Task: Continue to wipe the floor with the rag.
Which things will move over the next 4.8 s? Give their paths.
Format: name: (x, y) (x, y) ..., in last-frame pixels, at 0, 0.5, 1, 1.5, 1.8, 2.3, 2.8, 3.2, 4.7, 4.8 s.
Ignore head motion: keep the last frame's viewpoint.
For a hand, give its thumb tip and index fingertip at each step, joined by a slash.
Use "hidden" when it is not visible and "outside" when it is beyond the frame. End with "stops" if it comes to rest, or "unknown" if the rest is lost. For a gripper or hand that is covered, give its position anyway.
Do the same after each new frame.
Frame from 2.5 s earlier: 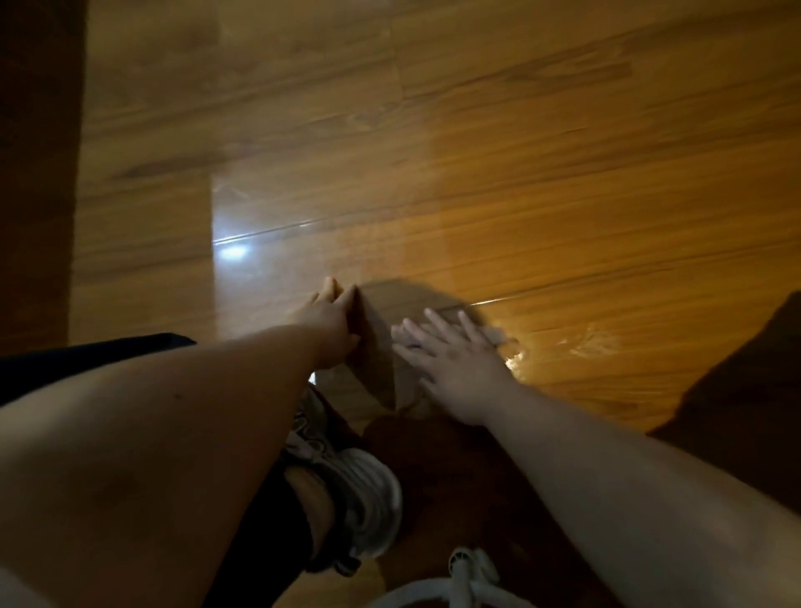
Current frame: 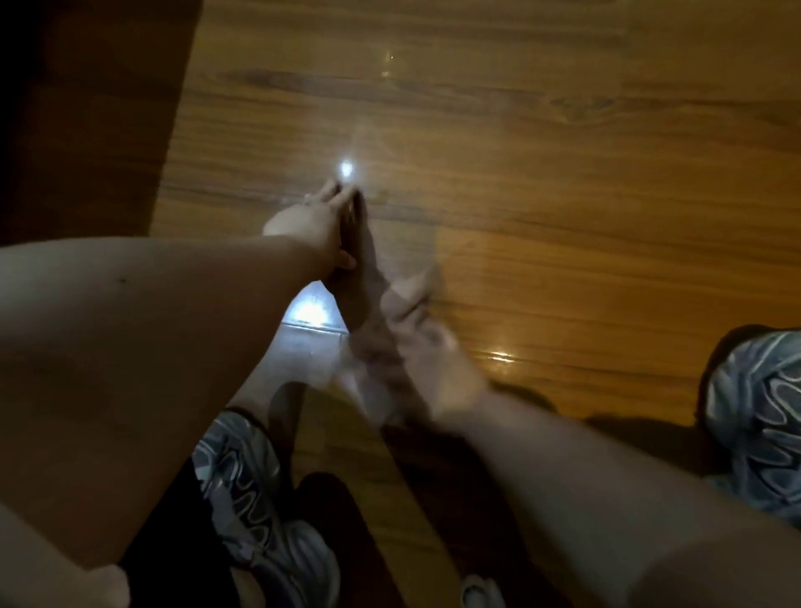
pink rag: (390, 341) (385, 319) (551, 166) (673, 93) (451, 117) (556, 64) (556, 78) (346, 268) (339, 350) (350, 346)
left hand: (349, 267)/(351, 184) (340, 260)/(337, 195) (389, 187)/(378, 126) (380, 189)/(382, 118) (381, 188)/(382, 120) (380, 188)/(380, 115) (321, 182)/(337, 146) (256, 224)/(274, 194) (300, 317)/(316, 294) (308, 335)/(332, 304)
right hand: (402, 350)/(388, 317) (364, 374)/(347, 332) (514, 196)/(511, 160) (620, 104)/(645, 74) (429, 149)/(407, 119) (505, 82)/(510, 54) (505, 98)/(514, 68) (365, 308)/(321, 297) (362, 377)/(349, 355) (411, 352)/(401, 324)

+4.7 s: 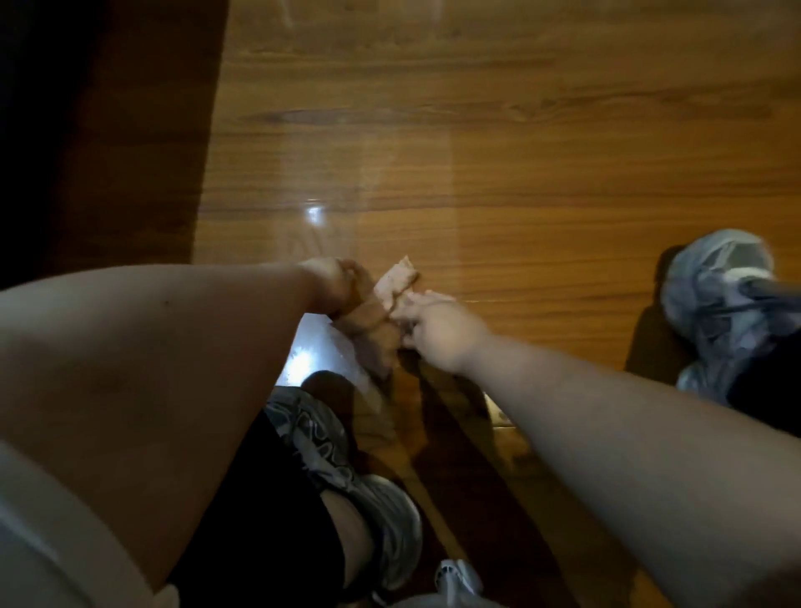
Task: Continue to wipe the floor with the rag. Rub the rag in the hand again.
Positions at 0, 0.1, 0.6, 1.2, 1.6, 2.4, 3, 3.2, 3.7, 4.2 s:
pink rag: (383, 315) (393, 309) (394, 355) (234, 350) (317, 386) (152, 374) (119, 350) (258, 366) (102, 391) (59, 332)
left hand: (346, 290)/(353, 275) (359, 301)/(370, 279) (396, 389)/(389, 361) (248, 382)/(231, 341) (317, 406)/(330, 367) (180, 380)/(156, 366) (157, 352)/(124, 340) (271, 395)/(271, 355) (142, 388)/(114, 378) (85, 330)/(57, 328)
right hand: (410, 328)/(392, 318) (450, 295)/(433, 281) (443, 315)/(430, 281) (386, 302)/(385, 264) (376, 307)/(379, 273) (328, 309)/(325, 280) (274, 277)/(271, 242) (277, 272)/(277, 238) (277, 287)/(271, 252) (277, 290)/(268, 254)

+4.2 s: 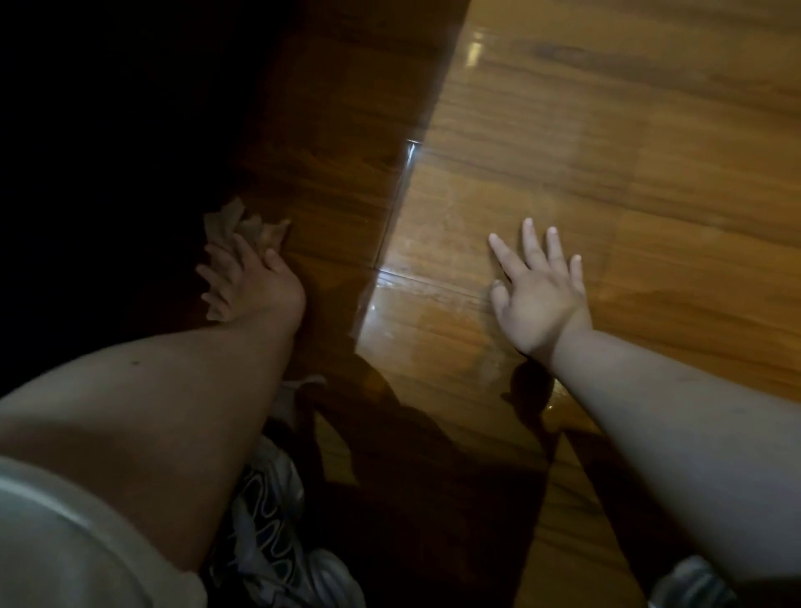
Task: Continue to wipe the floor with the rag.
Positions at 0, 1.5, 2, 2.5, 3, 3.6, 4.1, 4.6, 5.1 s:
pink rag: (239, 251) hidden (395, 202) (578, 264) (483, 202) (448, 176) (296, 141) (260, 249) (364, 123)
right hand: (495, 280)/(492, 232) (719, 272)/(713, 237) (649, 269)/(639, 234) (684, 213)/(692, 181) (560, 176)/(579, 131) (515, 161)/(551, 115) (518, 164)/(553, 117) (515, 162)/(551, 112) (622, 183)/(644, 146)

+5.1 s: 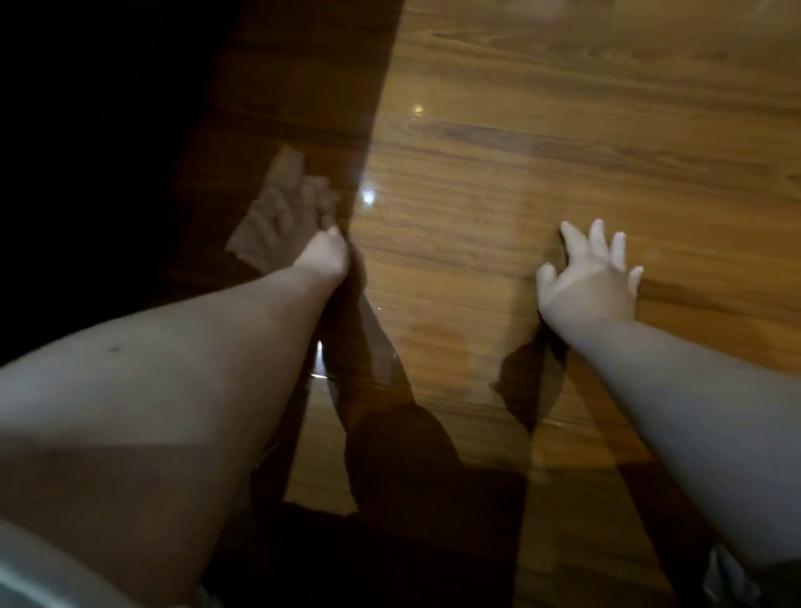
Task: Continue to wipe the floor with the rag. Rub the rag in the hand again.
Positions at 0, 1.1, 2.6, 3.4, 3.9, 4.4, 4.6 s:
pink rag: (283, 216) (486, 419) (505, 239) (698, 181) (542, 192) (398, 180) (416, 202)
left hand: (327, 212)/(305, 195) (486, 420)/(509, 449) (398, 238)/(389, 144) (387, 225)/(391, 142) (384, 222)/(389, 143) (316, 130)/(316, 101) (395, 177)/(367, 151)
right hand: (547, 263)/(564, 222) (565, 431)/(542, 409) (503, 255)/(484, 209) (669, 191)/(681, 148) (556, 217)/(561, 201) (402, 191)/(360, 151) (522, 103)/(518, 62)

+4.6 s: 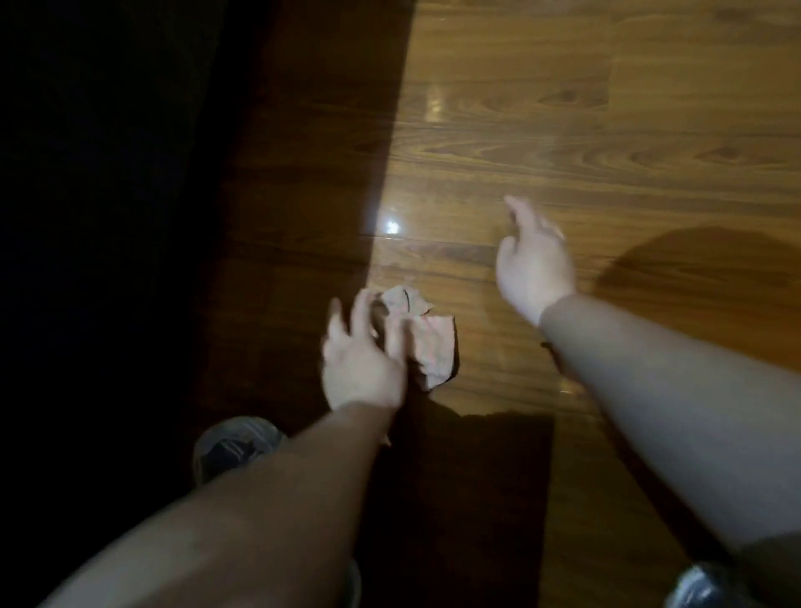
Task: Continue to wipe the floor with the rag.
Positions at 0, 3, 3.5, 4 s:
pink rag: (416, 336) (357, 155) (530, 211) (344, 202)
left hand: (393, 318)/(366, 287) (368, 171)/(365, 128) (534, 247)/(544, 212) (364, 223)/(351, 190)
right hand: (514, 234)/(508, 190) (576, 170)/(585, 139) (653, 197)/(664, 173) (650, 224)/(660, 195)

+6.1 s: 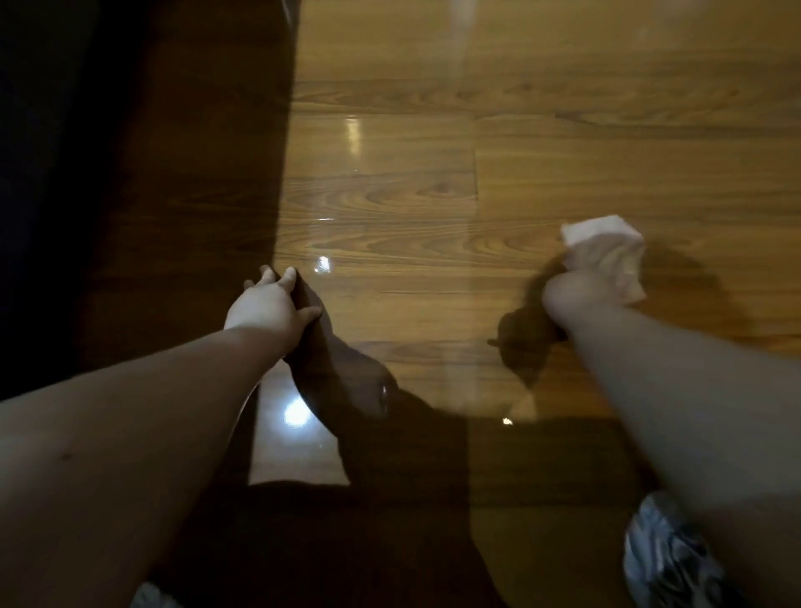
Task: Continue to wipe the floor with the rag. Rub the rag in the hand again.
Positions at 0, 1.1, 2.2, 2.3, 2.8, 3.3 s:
pink rag: (605, 257) (551, 339) (494, 274) (474, 233) (388, 112) (325, 158)
left hand: (314, 306)/(289, 259) (470, 345)/(447, 319) (459, 274)/(472, 259) (431, 227)/(452, 218) (390, 87)/(393, 96) (348, 180)/(338, 146)
right hand: (566, 290)/(584, 260) (575, 337)/(560, 342) (530, 297)/(479, 245) (489, 239)/(463, 210) (457, 83)/(433, 110) (426, 139)/(428, 112)

